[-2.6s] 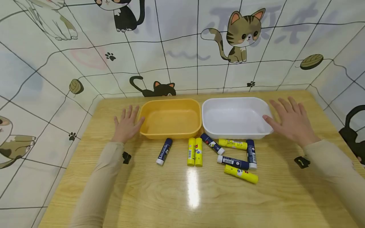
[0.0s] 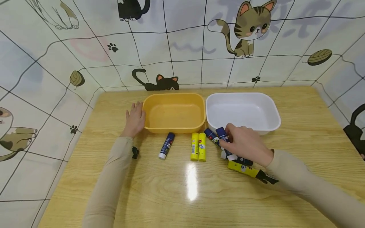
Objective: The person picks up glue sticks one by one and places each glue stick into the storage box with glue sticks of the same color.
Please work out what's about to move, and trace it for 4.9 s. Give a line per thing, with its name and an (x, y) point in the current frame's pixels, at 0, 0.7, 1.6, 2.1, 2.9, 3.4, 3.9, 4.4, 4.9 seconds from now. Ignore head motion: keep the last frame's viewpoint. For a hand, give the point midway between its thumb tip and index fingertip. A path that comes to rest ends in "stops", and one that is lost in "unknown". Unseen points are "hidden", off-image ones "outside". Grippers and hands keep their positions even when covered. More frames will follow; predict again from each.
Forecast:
dark blue glue stick: (226, 144) (199, 127) (183, 108) (180, 111) (184, 115) stops
right hand: (227, 140) (200, 124) (185, 106) (181, 108) (186, 110) (188, 104) (198, 112) (200, 119) (206, 135)

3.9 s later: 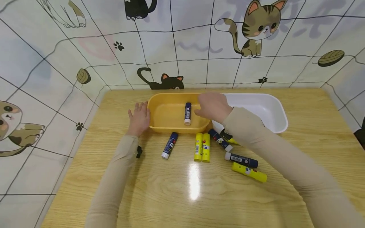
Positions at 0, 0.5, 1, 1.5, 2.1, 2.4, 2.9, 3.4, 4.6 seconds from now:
dark blue glue stick: (220, 141) (220, 141) (220, 141) (212, 134) (212, 135) (212, 136) (213, 138) (215, 141) (198, 122)
right hand: (203, 112) (205, 120) (210, 136) (218, 144) (219, 145) (217, 145) (220, 147) (217, 141) (203, 121)

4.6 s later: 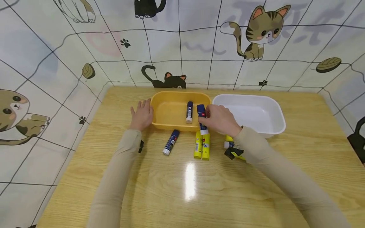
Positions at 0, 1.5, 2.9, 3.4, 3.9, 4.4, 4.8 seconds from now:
dark blue glue stick: (202, 119) (196, 110) stops
right hand: (205, 120) (197, 108) (198, 112) (197, 120) (199, 129) (207, 144) (211, 145)

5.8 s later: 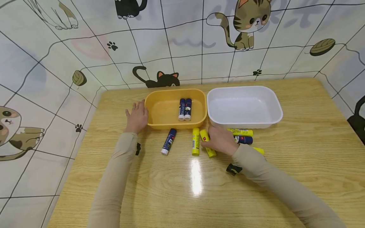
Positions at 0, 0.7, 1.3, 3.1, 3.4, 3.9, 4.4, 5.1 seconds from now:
yellow glue stick: (208, 143) (214, 143) (230, 129) hidden (253, 108) (252, 110) (248, 109) (248, 109)
right hand: (208, 143) (214, 141) (230, 128) unknown

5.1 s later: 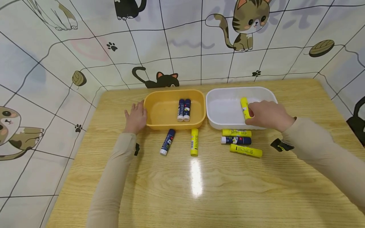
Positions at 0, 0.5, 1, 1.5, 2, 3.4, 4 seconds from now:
yellow glue stick: (194, 142) (194, 142) (194, 142) (194, 142) (196, 143) (213, 138) (233, 120)
right hand: (253, 122) (248, 138) (228, 148) (207, 146) (199, 143) (215, 138) (237, 121)

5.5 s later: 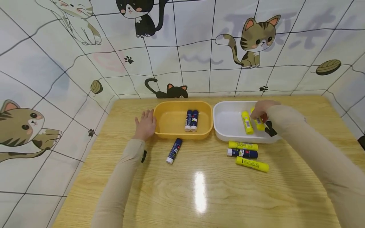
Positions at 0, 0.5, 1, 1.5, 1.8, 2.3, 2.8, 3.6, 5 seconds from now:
yellow glue stick: (252, 164) (252, 164) (252, 164) (252, 164) (252, 164) (252, 164) (252, 164) (245, 161) (243, 149)
right hand: (259, 119) (255, 121) (257, 118) (248, 130) (246, 139) (250, 156) (251, 165) (250, 162) (251, 149)

